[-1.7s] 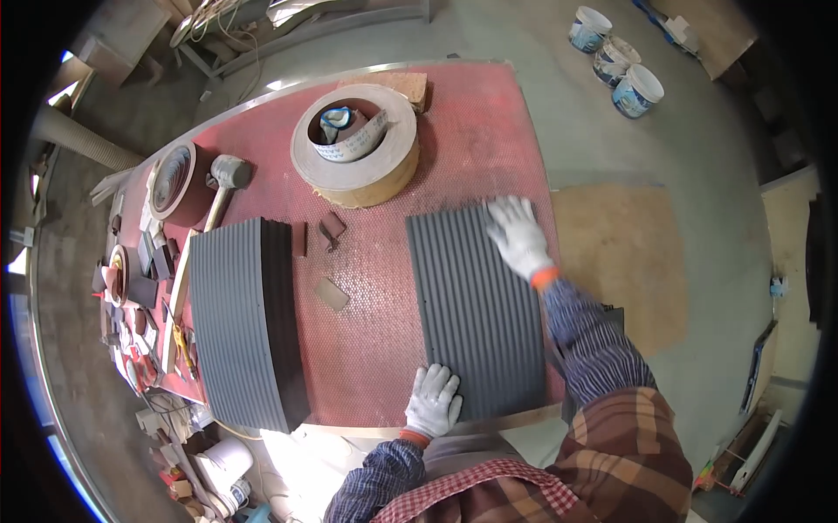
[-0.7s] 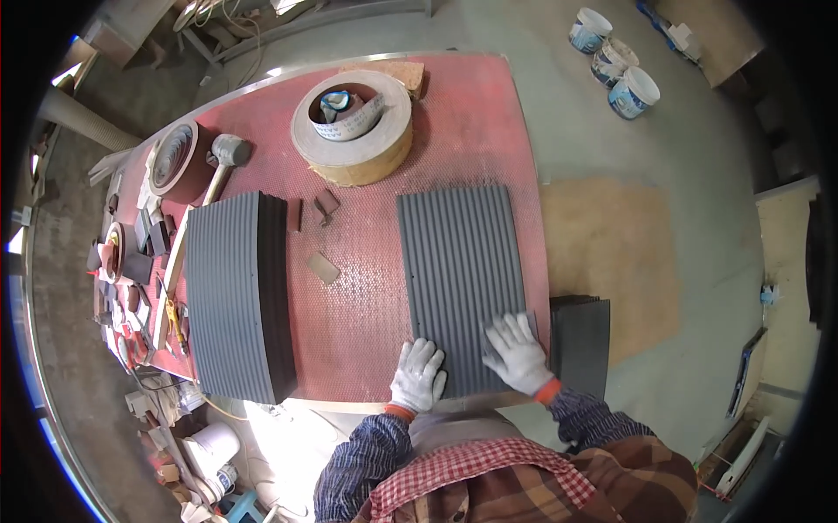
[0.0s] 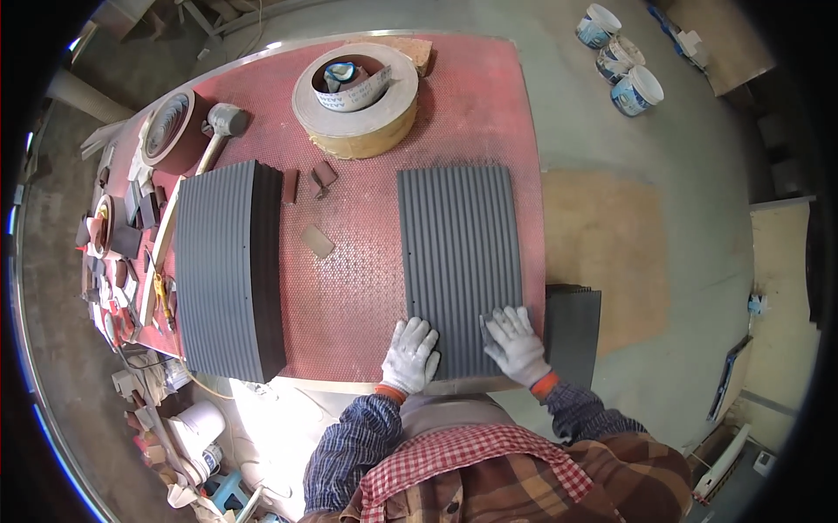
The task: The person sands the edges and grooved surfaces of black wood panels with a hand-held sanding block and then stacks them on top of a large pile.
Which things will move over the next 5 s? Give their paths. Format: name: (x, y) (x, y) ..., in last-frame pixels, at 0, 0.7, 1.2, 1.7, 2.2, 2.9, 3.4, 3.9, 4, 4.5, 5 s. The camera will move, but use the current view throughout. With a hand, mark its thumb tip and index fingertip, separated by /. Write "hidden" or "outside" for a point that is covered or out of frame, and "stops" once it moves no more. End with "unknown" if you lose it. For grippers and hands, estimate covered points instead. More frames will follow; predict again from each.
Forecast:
black grooved wood panel: (461, 268) (461, 268) (461, 268) (461, 268) (461, 268) (461, 268) (461, 268) (466, 278) (465, 274) (484, 277) (425, 281)
purple-grey square sanding pad: (501, 331) hidden hidden hidden hidden hidden hidden (481, 379) (485, 373) (564, 304) (411, 188)
left hand: (436, 357)/(435, 334) (437, 358)/(436, 334) (429, 380)/(430, 362) (421, 388)/(428, 377) (422, 386)/(428, 375) (422, 387)/(428, 377) (421, 388)/(428, 377) (412, 205)/(409, 179) (415, 189)/(411, 162) (392, 263)/(373, 262) (454, 377)/(449, 390)
right hand: (487, 341)/(490, 312) (450, 291)/(449, 264) (422, 328)/(418, 298) (408, 244)/(412, 216) (462, 248)/(467, 223) (478, 232)/(484, 209) (401, 305)/(398, 276) (494, 392)/(503, 366) (495, 385)/(506, 362) (589, 286)/(571, 292) (382, 180)/(391, 172)

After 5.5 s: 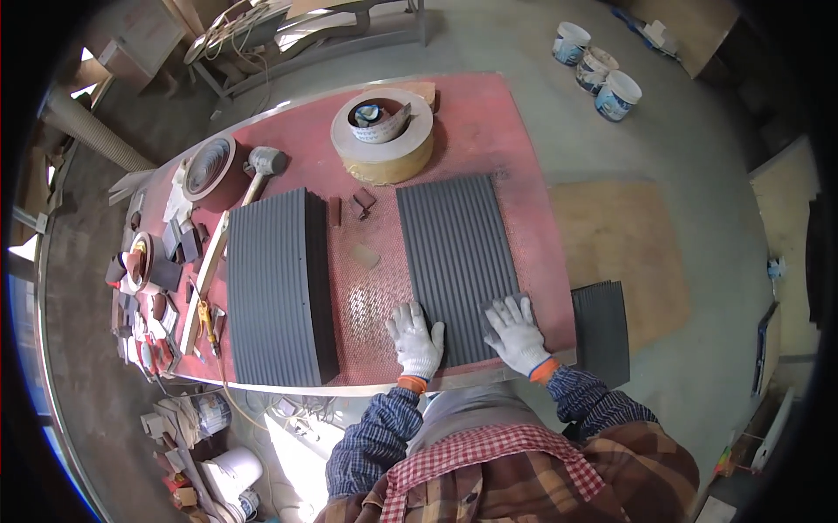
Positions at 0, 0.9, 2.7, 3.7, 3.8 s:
right hand: (488, 335)/(491, 305) (475, 214)/(478, 194) (446, 204)/(450, 185) (415, 202)/(417, 186) (417, 235)/(417, 216)

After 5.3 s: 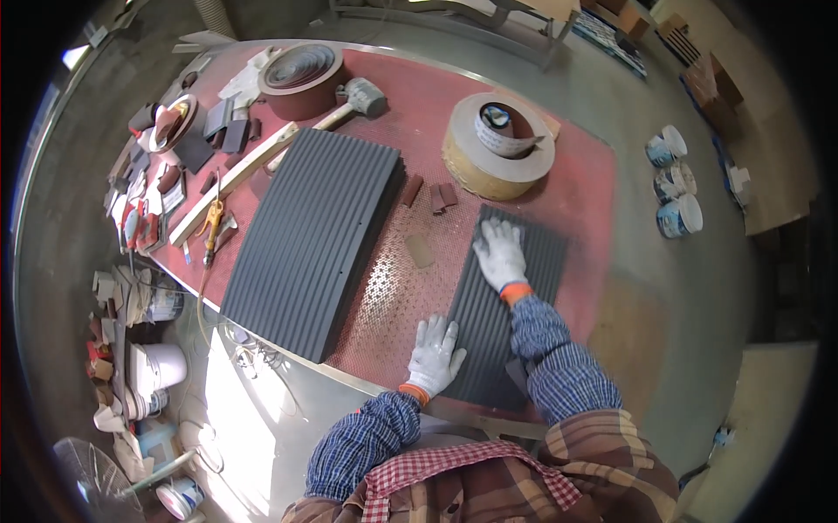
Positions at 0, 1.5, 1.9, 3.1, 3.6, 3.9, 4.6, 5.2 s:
black grooved wood panel: (499, 309) (499, 309) (499, 309) (510, 316) (476, 348) (466, 382) (494, 385) (541, 421)
purple-grey square sanding pad: hidden hidden hidden (543, 380) (487, 422) (447, 454) (464, 456) (495, 477)
yellow air blow gun: (215, 217) (215, 217) (215, 217) (215, 217) (217, 213) (230, 209) (282, 308) (397, 345)
left hand: (461, 354)/(453, 327) (462, 349)/(453, 323) (450, 368)/(449, 341) (462, 367)/(463, 375) (229, 242)/(215, 220) (229, 225)/(216, 206) (260, 346)/(260, 326) (389, 411)/(380, 381)
right hand: (477, 253)/(485, 233) (526, 316)/(538, 295) (496, 442)/(504, 425) (565, 372)/(550, 364) (514, 417)/(509, 407) (482, 464)/(482, 453) (498, 470)/(494, 455) (525, 491)/(521, 475)

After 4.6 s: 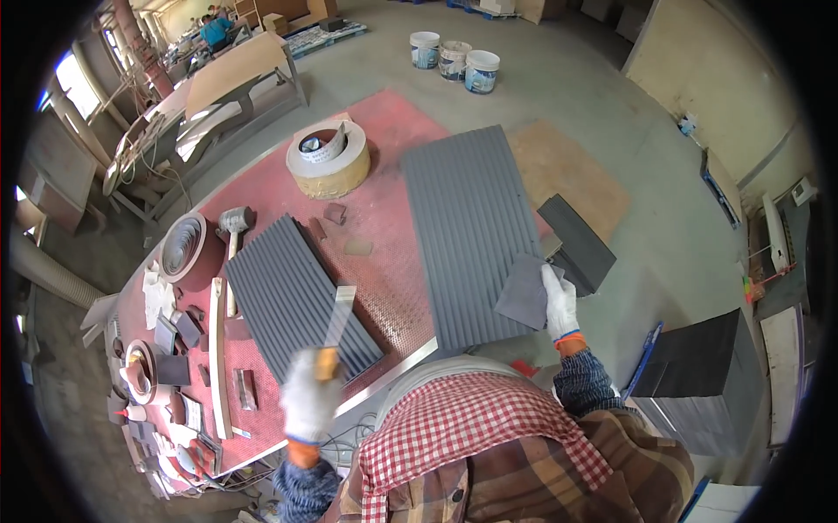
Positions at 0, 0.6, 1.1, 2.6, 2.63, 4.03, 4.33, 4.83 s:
black grooved wood panel: (471, 235) (518, 221) (533, 185) (290, 311) stops
purple-grey square sanding pad: (525, 292) (561, 281) (575, 244) (350, 342) (355, 343) (453, 287) (319, 377) hidden
yellow air blow gun: (327, 361) (410, 286) (441, 332) (311, 443) (311, 441) (335, 411) (274, 413) hidden
left hand: (334, 369)/(320, 355) (434, 297)/(410, 291) (462, 339)/(443, 330) (319, 445)/(304, 448) (319, 443)/(304, 446) (351, 409)/(332, 410) (286, 408)/(274, 404) (200, 384)/(201, 379)
right hand: (547, 267)/(537, 270) (585, 260)/(572, 262) (594, 227)/(583, 229) (343, 308)/(347, 319) (346, 309)/(350, 321) (460, 263)/(445, 271) (318, 367)/(315, 364) (297, 354)/(301, 359)

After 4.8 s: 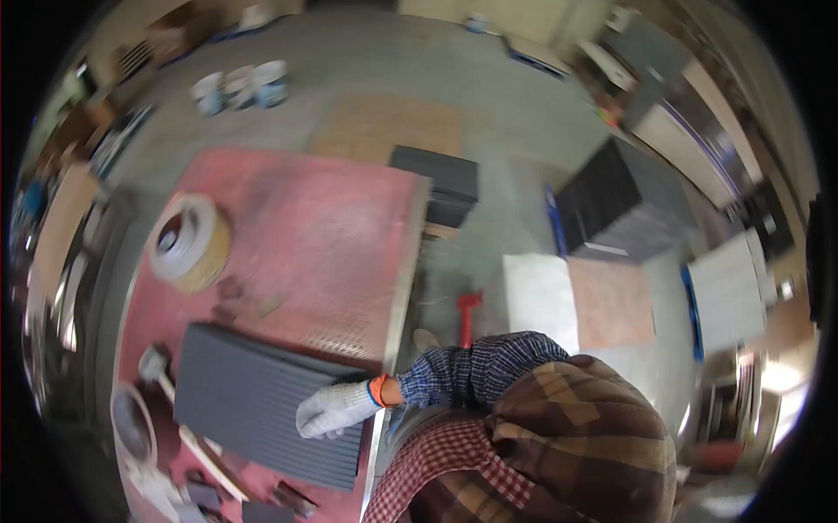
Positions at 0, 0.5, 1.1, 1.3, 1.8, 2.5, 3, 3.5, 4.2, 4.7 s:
black grooved wood panel: (268, 405) (268, 405) (268, 405) (268, 405) (268, 405) (272, 402) (277, 403) (291, 403) (306, 400) (357, 388)
stack of black grooved panels: (271, 399) (271, 399) (271, 399) (271, 399) (271, 399) (273, 401) (277, 402) (291, 403) (306, 399) (353, 389)
left hand: outside (244, 475)/(244, 477) (259, 449)/(259, 453) (265, 446)/(265, 452) (270, 448)/(271, 451) (187, 410)/(191, 411) (174, 408)/(185, 400) (183, 410)/(200, 417) (210, 417)/(214, 418) (282, 463)/(284, 461)
right hand: (307, 433)/(312, 435) (411, 347)/(406, 355) (436, 339)/(428, 347) (455, 329)/(446, 337) (442, 356)/(438, 364) (365, 435)/(365, 429) (367, 419)/(370, 406) (377, 412)/(376, 399) (400, 378)/(392, 379) (426, 311)/(413, 319)

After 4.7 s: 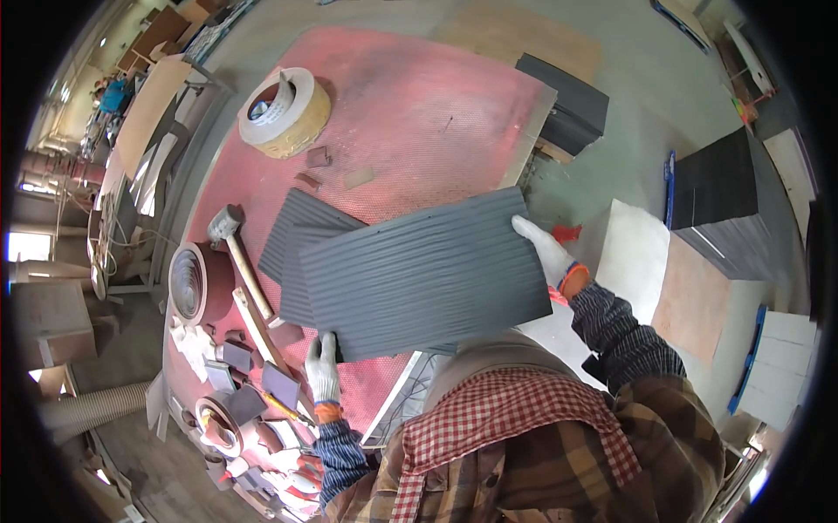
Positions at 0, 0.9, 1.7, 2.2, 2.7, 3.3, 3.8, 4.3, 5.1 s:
black grooved wood panel: (426, 277) (443, 297) (620, 370) (688, 381) (726, 384) (739, 398) (761, 367) (754, 344) (721, 290)
stack of black grooved panels: (422, 277) (441, 291) (618, 358) (684, 370) (720, 377) (734, 394) (755, 364) (748, 346) (717, 292)
left hand: (324, 334)/(327, 333) (332, 314)/(341, 314) (511, 321)/(512, 303) (663, 305)/(654, 295) (739, 315)/(735, 306) (737, 354)/(726, 351) unknown
right hand: (523, 218)/(506, 223) (535, 251)/(522, 253) (687, 411)/(681, 386) (695, 441)/(694, 423) (709, 440)/(707, 427) (734, 437)/(731, 429) (761, 391)/(755, 385) (761, 356)/(754, 355) (736, 294)/(729, 295)

